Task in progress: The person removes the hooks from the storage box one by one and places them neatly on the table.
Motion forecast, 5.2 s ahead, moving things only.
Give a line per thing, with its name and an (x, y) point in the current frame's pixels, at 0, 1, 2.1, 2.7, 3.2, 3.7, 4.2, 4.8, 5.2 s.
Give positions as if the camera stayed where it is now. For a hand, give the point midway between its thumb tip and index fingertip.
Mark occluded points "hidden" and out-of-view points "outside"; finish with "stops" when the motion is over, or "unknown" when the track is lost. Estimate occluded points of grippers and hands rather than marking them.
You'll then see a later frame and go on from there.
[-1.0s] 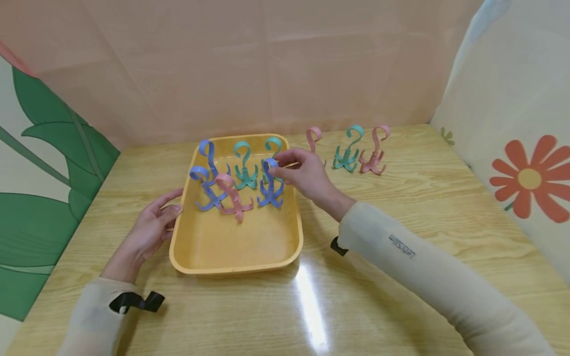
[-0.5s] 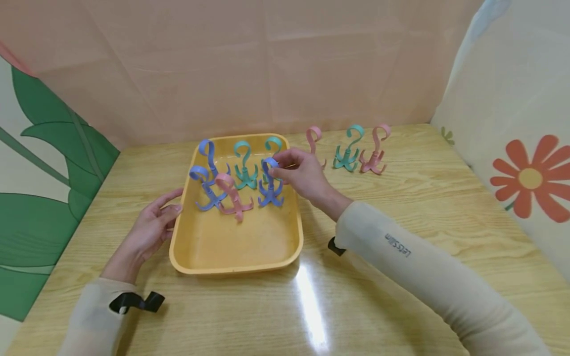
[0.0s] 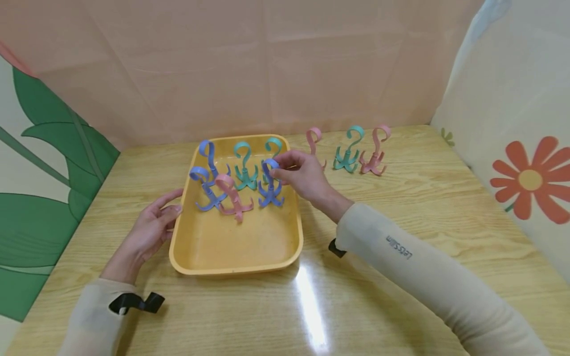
blue plastic hook: (271, 189) (275, 190) (286, 175) (305, 179) (331, 184) (357, 189) (381, 190) (407, 191) (419, 186)
right hand: (282, 168) (288, 168) (307, 152) (327, 156) (356, 162) (383, 170) (410, 170) (438, 170) (452, 163)

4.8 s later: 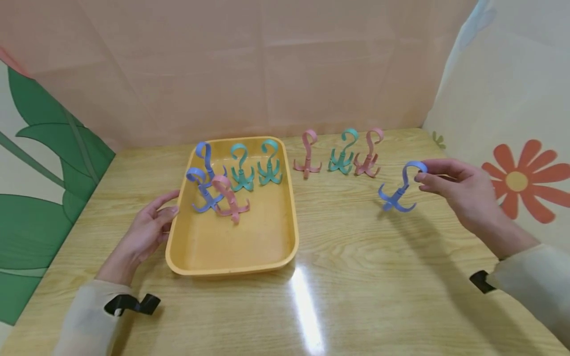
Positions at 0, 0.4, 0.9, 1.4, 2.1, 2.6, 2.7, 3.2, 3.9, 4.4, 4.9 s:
blue plastic hook: (400, 192) (411, 187) (412, 179) (406, 169) (402, 166) stops
right hand: (429, 172) (442, 165) (442, 156) (435, 146) (427, 143) (427, 143) (427, 142) (424, 142) (424, 143) (437, 138) (420, 152)

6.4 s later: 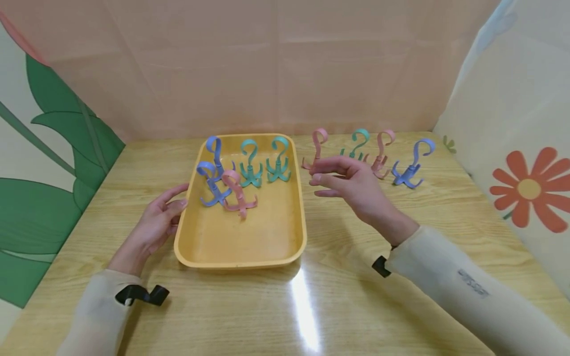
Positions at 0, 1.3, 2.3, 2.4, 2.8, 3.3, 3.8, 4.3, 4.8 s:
right hand: (325, 172) (261, 168) (246, 171) (245, 172) (243, 173) (241, 176) (242, 176) (242, 177) (254, 175)

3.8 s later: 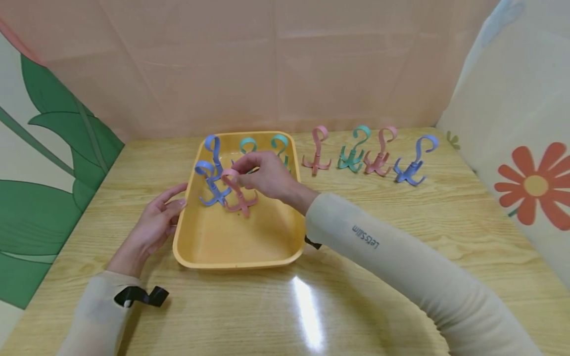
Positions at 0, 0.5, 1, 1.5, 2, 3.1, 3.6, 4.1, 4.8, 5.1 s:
pink plastic hook: (240, 195) (239, 195) (246, 194) (265, 188) (284, 182) (334, 186) (332, 188) (322, 187) (315, 183) (315, 182)
right hand: (240, 175) (240, 177) (252, 174) (275, 165) (297, 158) (354, 163) (349, 167) (338, 168) (330, 165) (330, 163)

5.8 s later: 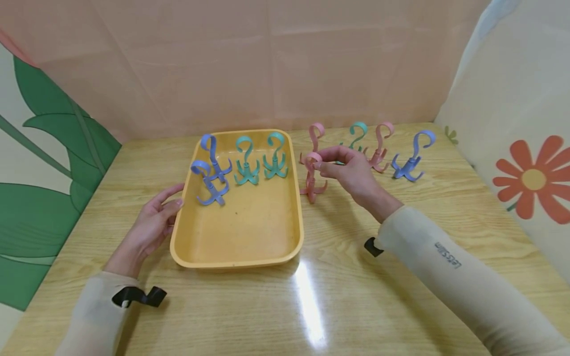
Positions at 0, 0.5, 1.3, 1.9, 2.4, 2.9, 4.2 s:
right hand: (326, 160) (332, 151) (286, 147) (259, 144) (255, 141) (253, 140) (252, 148)

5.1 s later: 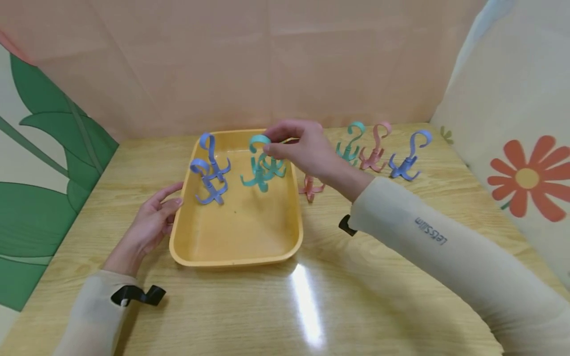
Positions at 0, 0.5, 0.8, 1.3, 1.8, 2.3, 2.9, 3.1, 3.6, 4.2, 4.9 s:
green plastic hook: (258, 168) (292, 170) (315, 169) (334, 178) (347, 180) stops
right hand: (273, 144) (312, 147) (339, 148) (363, 161) (373, 164) (368, 164) (370, 162) (373, 161) (381, 161) (347, 170) (298, 170)

